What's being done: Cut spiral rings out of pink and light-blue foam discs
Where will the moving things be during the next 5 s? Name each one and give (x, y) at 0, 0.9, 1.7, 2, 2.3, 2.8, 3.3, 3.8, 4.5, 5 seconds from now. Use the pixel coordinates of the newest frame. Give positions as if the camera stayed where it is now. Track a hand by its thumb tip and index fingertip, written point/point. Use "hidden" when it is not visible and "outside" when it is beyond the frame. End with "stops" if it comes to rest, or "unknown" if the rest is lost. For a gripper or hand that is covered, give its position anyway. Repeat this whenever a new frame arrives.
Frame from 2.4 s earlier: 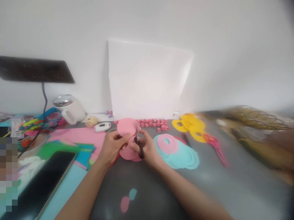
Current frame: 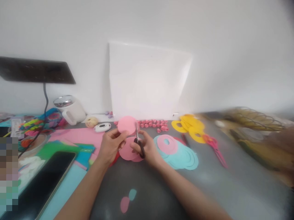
left hand: (130, 132)/(125, 138) (132, 134)/(128, 144) (131, 134)/(126, 144) (130, 132)/(125, 142) (132, 135)/(126, 142) (132, 135)/(127, 141) (130, 133)/(126, 139) (132, 135)/(125, 144) (132, 134)/(128, 140) (130, 132)/(126, 140)
right hand: (128, 145)/(135, 134) (126, 150)/(133, 135) (127, 147)/(133, 135) (127, 147)/(133, 136) (127, 149)/(133, 135) (127, 149)/(134, 138) (128, 147)/(132, 140) stops

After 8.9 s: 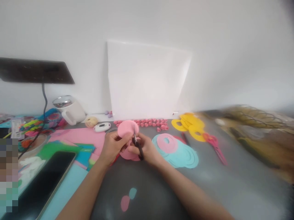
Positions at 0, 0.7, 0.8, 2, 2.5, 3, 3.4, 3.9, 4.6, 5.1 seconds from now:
left hand: (132, 135)/(127, 144) (129, 131)/(124, 140) (128, 131)/(124, 140) (130, 132)/(127, 143) (132, 135)/(129, 144) (131, 133)/(128, 144) (128, 131)/(125, 141) (130, 132)/(129, 142) (129, 132)/(127, 142) (126, 129)/(125, 140)

